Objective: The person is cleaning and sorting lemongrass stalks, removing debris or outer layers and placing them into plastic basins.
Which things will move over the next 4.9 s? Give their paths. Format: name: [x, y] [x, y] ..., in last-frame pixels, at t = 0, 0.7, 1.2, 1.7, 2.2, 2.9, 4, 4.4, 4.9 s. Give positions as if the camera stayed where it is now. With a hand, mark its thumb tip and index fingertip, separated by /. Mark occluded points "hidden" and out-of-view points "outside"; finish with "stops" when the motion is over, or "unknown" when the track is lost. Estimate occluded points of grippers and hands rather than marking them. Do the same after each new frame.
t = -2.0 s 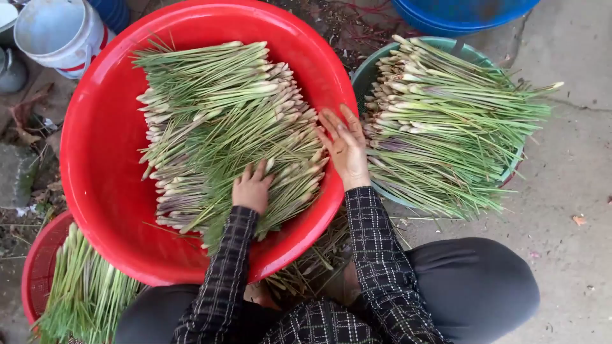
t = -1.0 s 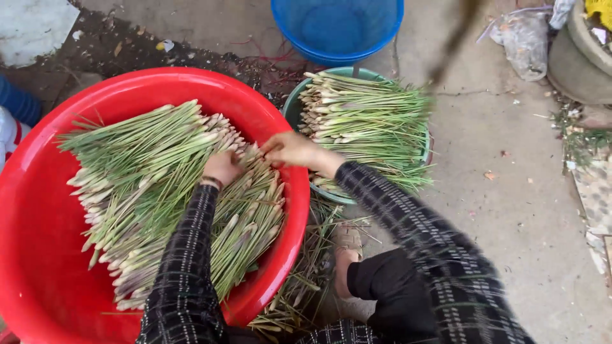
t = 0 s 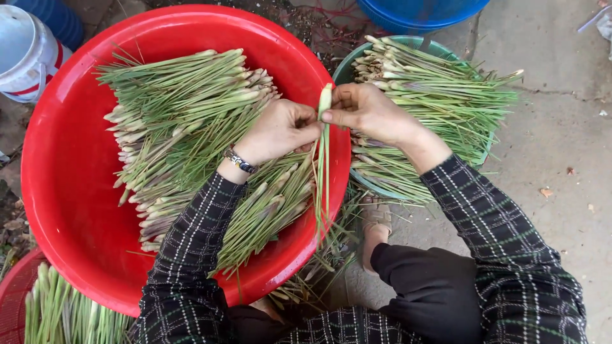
bunch of lemongrass stalks: [323, 143] [382, 197] [440, 144] [379, 120] [367, 130] [346, 147] [352, 136] [361, 197] [377, 112]
left hand: [322, 127]/[315, 140] [371, 179]/[367, 188] [342, 191]/[341, 199] [300, 171]/[299, 159] [308, 148]/[305, 135] [308, 140]/[312, 109] [325, 142]/[327, 100] [272, 139]/[286, 126] [311, 105]/[311, 83]
right hand: [319, 118]/[320, 110] [380, 175]/[377, 161] [429, 120]/[417, 115] [366, 109]/[357, 114] [342, 129]/[341, 118] [315, 136]/[316, 120] [316, 125]/[324, 122] [368, 219]/[367, 213] [360, 80]/[358, 89]

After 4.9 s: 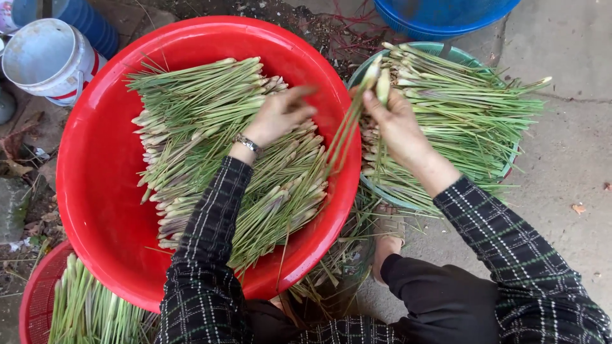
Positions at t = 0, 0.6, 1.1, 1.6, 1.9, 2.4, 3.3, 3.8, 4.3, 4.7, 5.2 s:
bunch of lemongrass stalks: [379, 119] [380, 139] [366, 148] [356, 190] [367, 179] [364, 162] [362, 208] [369, 158] [368, 174] [372, 143] [370, 146]
left hand: [317, 112]/[318, 90] [291, 109]/[295, 106] [325, 128]/[325, 128] [269, 137]/[262, 124] [272, 138]/[271, 136] [326, 139]/[325, 131] [273, 152]/[274, 152] [307, 123]/[305, 121] [287, 125]/[288, 117] [304, 81]/[305, 67] [321, 122]/[324, 108]
right hand: [362, 88]/[361, 96] [352, 106]/[350, 105] [338, 107]/[341, 113] [315, 166]/[322, 178] [327, 153]/[327, 152] [338, 122]/[338, 122] [372, 228]/[376, 224] [341, 128]/[347, 136] [328, 150]/[327, 148] [342, 106]/[338, 98] [346, 133]/[346, 133]

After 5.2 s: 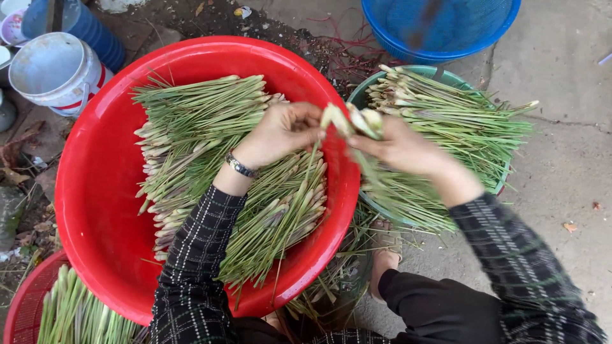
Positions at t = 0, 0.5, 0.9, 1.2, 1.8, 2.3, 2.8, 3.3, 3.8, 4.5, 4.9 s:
bunch of lemongrass stalks: [373, 158] [479, 139] [343, 185] [297, 183] [312, 187] [314, 187] [314, 188] [309, 177] [307, 178] [311, 179] [313, 181]
left hand: [327, 134]/[329, 121] [344, 207]/[355, 198] [247, 129]/[245, 126] [262, 120]/[265, 119] [249, 119]/[245, 112] [267, 148]/[265, 139] [246, 128]/[242, 128] [283, 162]/[284, 158] [302, 159]/[298, 155] [240, 77]/[238, 69] [265, 134]/[264, 133]
right hand: [350, 145]/[350, 145] [469, 121]/[457, 118] [326, 143]/[324, 146] [297, 141]/[290, 138] [310, 153]/[308, 152] [309, 156]/[308, 154] [308, 154]/[308, 152] [302, 147]/[298, 141] [300, 148]/[306, 140] [311, 146]/[308, 139] [314, 147]/[307, 143]

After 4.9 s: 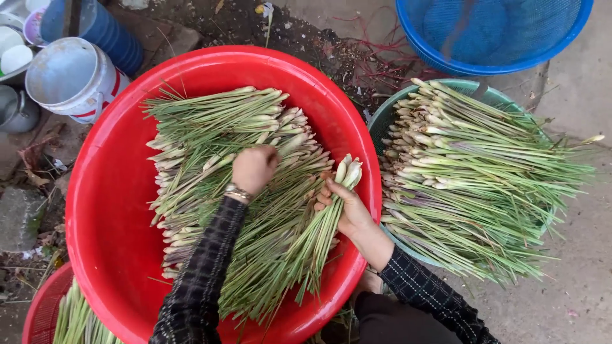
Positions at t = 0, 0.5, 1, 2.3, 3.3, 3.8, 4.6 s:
left hand: [277, 159]/[276, 157] [302, 174]/[303, 178] [277, 150]/[267, 155] [251, 110]/[256, 105] [278, 158]/[284, 155] [269, 102]/[272, 96] [258, 136]/[261, 130]

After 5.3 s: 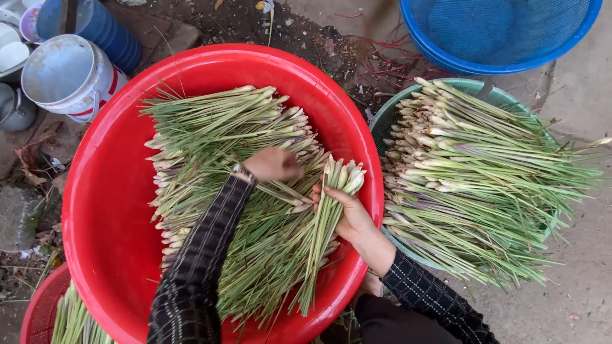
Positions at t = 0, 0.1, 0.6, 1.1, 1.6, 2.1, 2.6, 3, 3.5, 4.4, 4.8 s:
left hand: [304, 176]/[295, 174] [297, 142]/[291, 130] [253, 97]/[249, 93] [255, 115]/[257, 113] [251, 113]/[245, 98] [256, 151]/[251, 142] [268, 145]/[255, 151] [306, 188]/[308, 182] [298, 193]/[298, 186] [312, 193]/[297, 190] [266, 170]/[267, 151]
right hand: [322, 188]/[319, 182] [323, 188]/[319, 184] [321, 188]/[317, 184] [320, 191]/[316, 184] [323, 190]/[318, 186] [321, 189]/[317, 185] [321, 190]/[316, 185] [314, 195]/[318, 184] [317, 197]/[319, 191] [307, 203]/[314, 186] [308, 200]/[315, 191]

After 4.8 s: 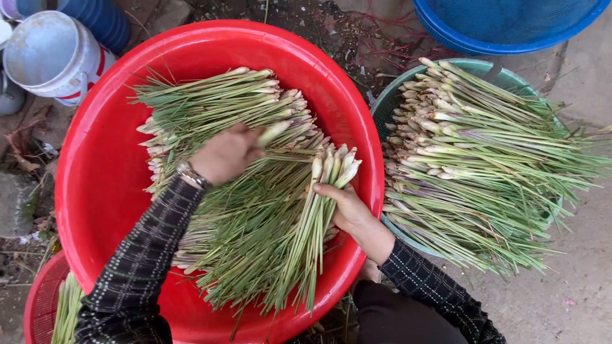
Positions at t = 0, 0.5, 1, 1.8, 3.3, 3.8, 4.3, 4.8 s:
bunch of lemongrass stalks: [318, 212] [321, 212] [322, 213] [323, 214] [358, 317] [365, 296] [369, 308] [379, 307]
left hand: [264, 156]/[265, 136] [309, 161]/[319, 146] [257, 145]/[266, 130] [223, 163]/[209, 130] [309, 257]/[307, 239] [279, 195]/[272, 177] [272, 179]/[263, 169] [243, 150]/[248, 140]
right hand: [307, 187]/[314, 177] [318, 181]/[315, 174] [320, 182]/[314, 171] [322, 183]/[316, 173] [343, 290]/[354, 251] [350, 268]/[362, 234] [344, 279]/[362, 242] [358, 273]/[378, 244]

